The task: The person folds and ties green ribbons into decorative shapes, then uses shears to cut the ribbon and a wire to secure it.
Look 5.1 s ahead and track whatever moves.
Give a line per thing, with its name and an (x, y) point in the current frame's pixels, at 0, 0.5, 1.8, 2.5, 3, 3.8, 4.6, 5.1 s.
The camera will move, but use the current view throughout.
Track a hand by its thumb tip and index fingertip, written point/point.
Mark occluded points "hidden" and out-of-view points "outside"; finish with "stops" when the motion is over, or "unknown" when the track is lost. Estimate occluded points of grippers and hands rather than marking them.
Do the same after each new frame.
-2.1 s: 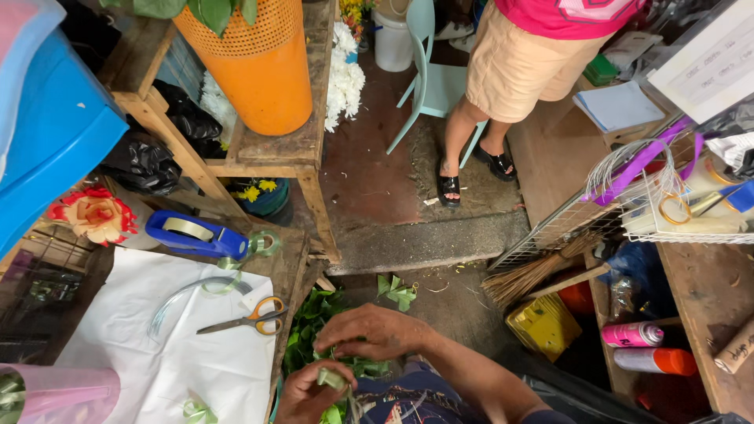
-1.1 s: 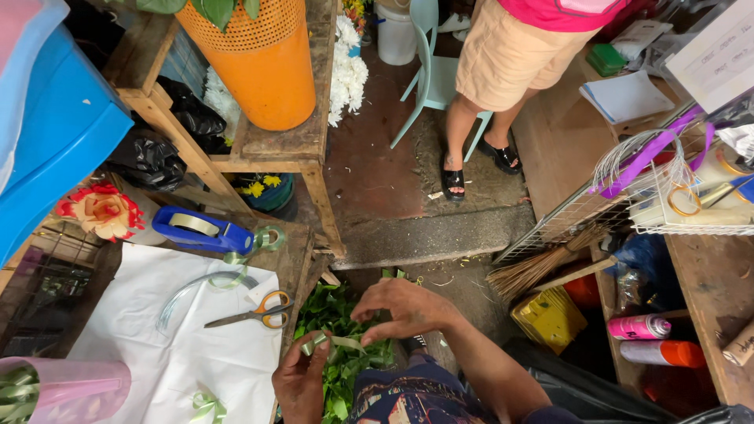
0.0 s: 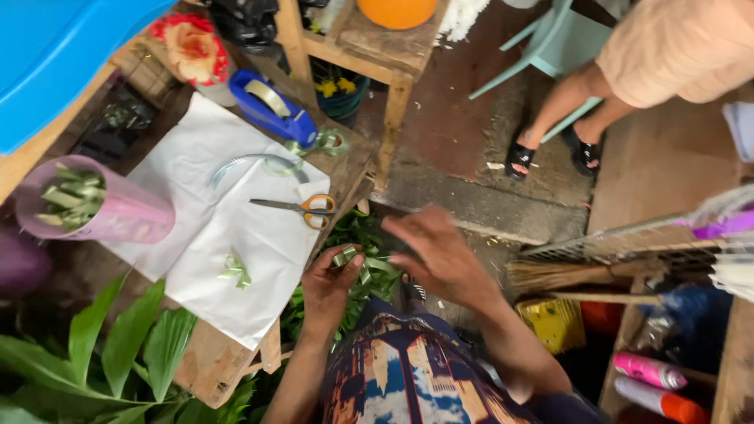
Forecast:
green ribbon bow with wire: (363, 261) (309, 255) (357, 248) (416, 198) (483, 179) (374, 235) (379, 280) (373, 275)
left hand: (362, 261)/(357, 249) (325, 255)/(307, 243) (341, 257)/(335, 235) (289, 262)/(294, 257) (244, 278)/(243, 285) (383, 238)/(355, 217) (390, 289)/(386, 263) (375, 276)/(374, 261)
right hand: (390, 262)/(384, 243) (337, 265)/(319, 250) (398, 237)/(403, 240) (456, 201)/(453, 203) (506, 205)/(514, 211) (415, 249)/(413, 244) (375, 237)/(374, 248) (366, 211)/(371, 219)

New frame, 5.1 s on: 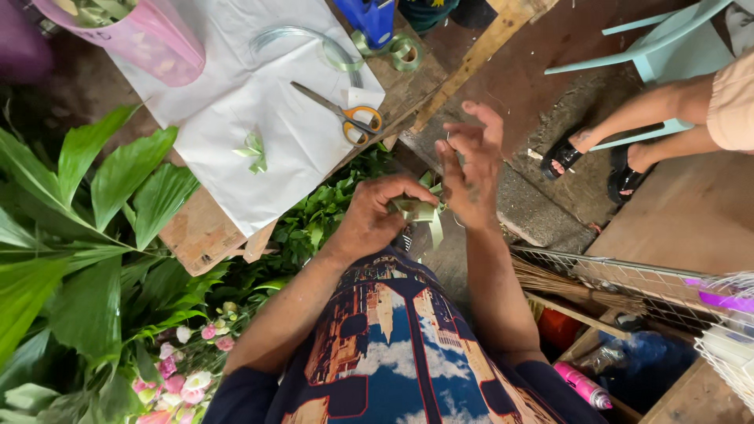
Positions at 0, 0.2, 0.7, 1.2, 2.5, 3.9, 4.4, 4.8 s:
green ribbon bow with wire: (422, 210) (400, 197) (397, 216) (438, 198) (456, 205) (441, 166) (425, 170) (440, 182)
left hand: (427, 211)/(435, 196) (411, 206)/(409, 185) (407, 222)/(406, 202) (299, 187)/(297, 186) (285, 147)/(281, 151) (456, 191)/(443, 165) (428, 171)/(426, 164) (433, 188)/(436, 184)
right hand: (440, 140)/(439, 152) (453, 155)/(450, 163) (420, 218)/(414, 215) (450, 213)/(453, 205) (460, 222)/(458, 210) (449, 186)/(453, 179) (441, 190)/(439, 188) (456, 194)/(451, 198)

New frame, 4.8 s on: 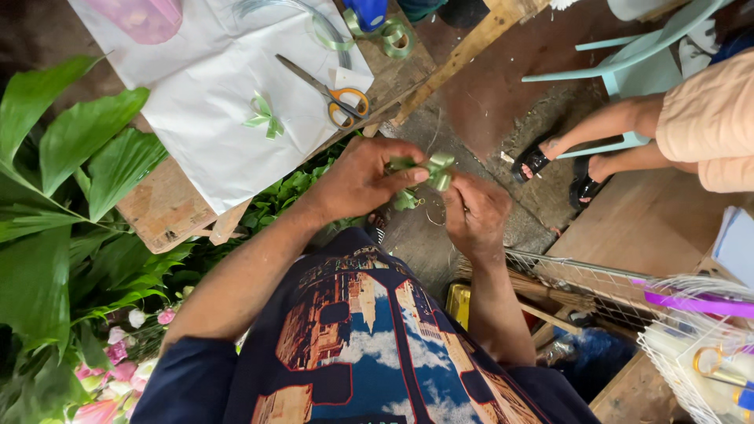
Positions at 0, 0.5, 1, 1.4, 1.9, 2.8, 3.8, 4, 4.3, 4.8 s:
green ribbon bow with wire: (431, 170) (434, 169) (432, 181) (434, 189) (465, 210) (427, 205) (497, 193) (521, 197) (534, 187) (459, 151)
small green ribbon bow with wire: (264, 117) (264, 117) (264, 117) (264, 117) (264, 117) (264, 117) (264, 103) (271, 113) (313, 111) (459, 133)
left hand: (427, 174)/(430, 170) (440, 188)/(431, 177) (438, 182)/(440, 178) (449, 203)/(453, 187) (465, 216)/(473, 206) (438, 211)/(424, 209) (278, 112)/(248, 95) (280, 114)/(263, 102) (316, 117)/(309, 97) (428, 149)/(412, 73)
right hand: (444, 183)/(439, 187) (444, 194)/(441, 188) (441, 196)/(435, 195) (443, 203)/(438, 206) (457, 229)/(450, 233) (430, 223)/(427, 232) (484, 202)/(480, 201) (501, 209)/(495, 209) (511, 195)/(504, 193) (448, 163)/(442, 153)

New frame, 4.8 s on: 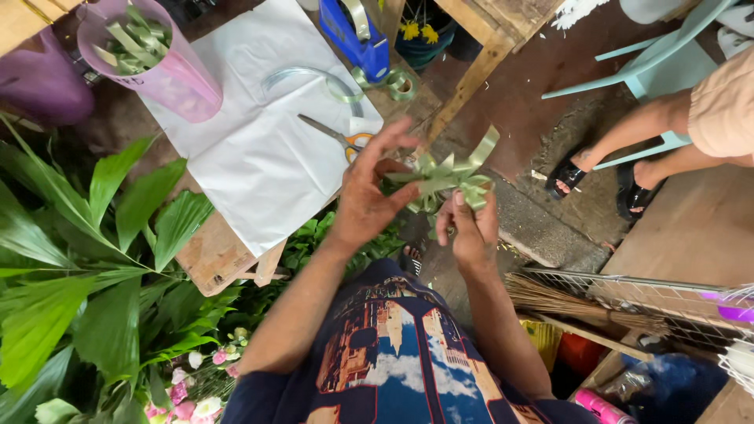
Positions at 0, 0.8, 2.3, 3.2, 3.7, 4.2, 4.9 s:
green ribbon bow with wire: (469, 183) (462, 187) (547, 152) (465, 125) (448, 120) (474, 143) (436, 194)
small green ribbon bow with wire: (426, 180) (432, 191) (430, 203) (441, 224) (412, 198) (372, 165) (403, 203)
left hand: (433, 186)/(409, 124) (442, 194)/(431, 182) (425, 211)/(410, 196) (438, 227)/(441, 209) (418, 205)/(413, 194) (381, 176)/(377, 169) (419, 206)/(409, 182)
right hand: (460, 195)/(453, 187) (457, 203)/(448, 188) (523, 167)/(511, 170) (439, 171)/(447, 169) (426, 152)/(430, 159) (467, 169)/(448, 171) (436, 205)/(435, 206)

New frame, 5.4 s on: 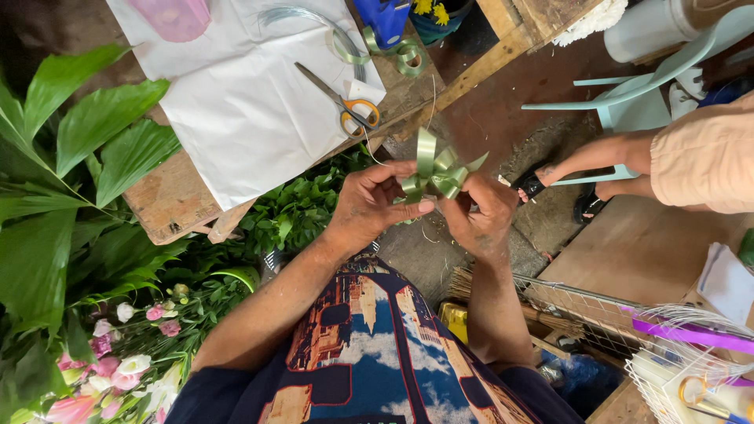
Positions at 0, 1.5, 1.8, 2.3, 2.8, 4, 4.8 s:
green ribbon bow with wire: (449, 174) (437, 225) (440, 253) (429, 271) (421, 261) (377, 224) (414, 227)
small green ribbon bow with wire: (421, 177) (411, 207) (419, 237) (404, 238) (385, 245) (372, 197) (409, 200)
left hand: (431, 204)/(425, 165) (428, 225)/(428, 215) (428, 245)/(435, 237) (411, 258)/(416, 226) (408, 253)/(413, 246) (364, 229)/(370, 209) (401, 227)/(405, 210)
right hand: (442, 181)/(447, 189) (452, 202)/(452, 197) (455, 209)/(441, 196) (451, 206)/(454, 205) (448, 181)/(459, 183) (432, 202)/(419, 199) (451, 219)/(436, 206)

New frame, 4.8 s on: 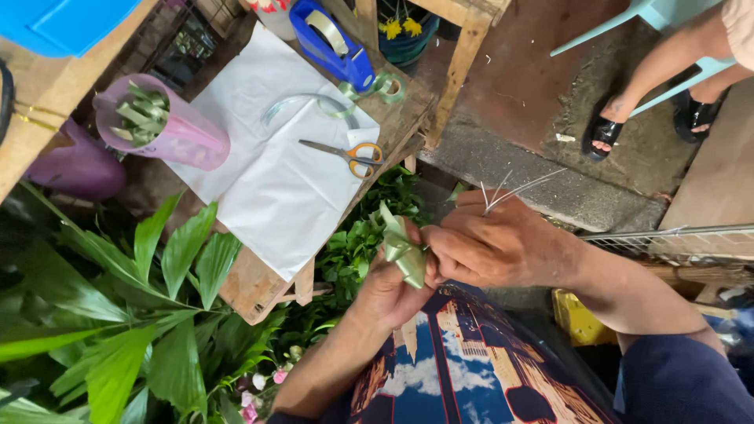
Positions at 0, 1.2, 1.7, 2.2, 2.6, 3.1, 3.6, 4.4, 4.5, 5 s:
green ribbon bow with wire: (408, 259) hidden (519, 211) (461, 237) (428, 196) (423, 237) (480, 220) (421, 185) (395, 176) (438, 176)
small green ribbon bow with wire: (395, 237) hidden (484, 233) (429, 234) (413, 215) (406, 234) (452, 215) (401, 187) (376, 182) (412, 178)
left hand: (404, 260)/(408, 240) (435, 286)/(459, 274) (472, 241)/(461, 190) (445, 241)/(444, 194) (439, 214)/(447, 208) (431, 251)/(443, 243) (480, 248)/(465, 217) (420, 209)/(431, 216) (401, 192)/(419, 199) (435, 213)/(436, 198)
right hand: (425, 246)/(408, 239) (433, 267)/(436, 275) (454, 233)/(450, 232) (457, 233)/(448, 217) (444, 222)/(437, 226) (445, 253)/(447, 260) (485, 237)/(481, 233) (461, 224)/(438, 211) (467, 219)/(447, 199) (445, 218)/(438, 213)

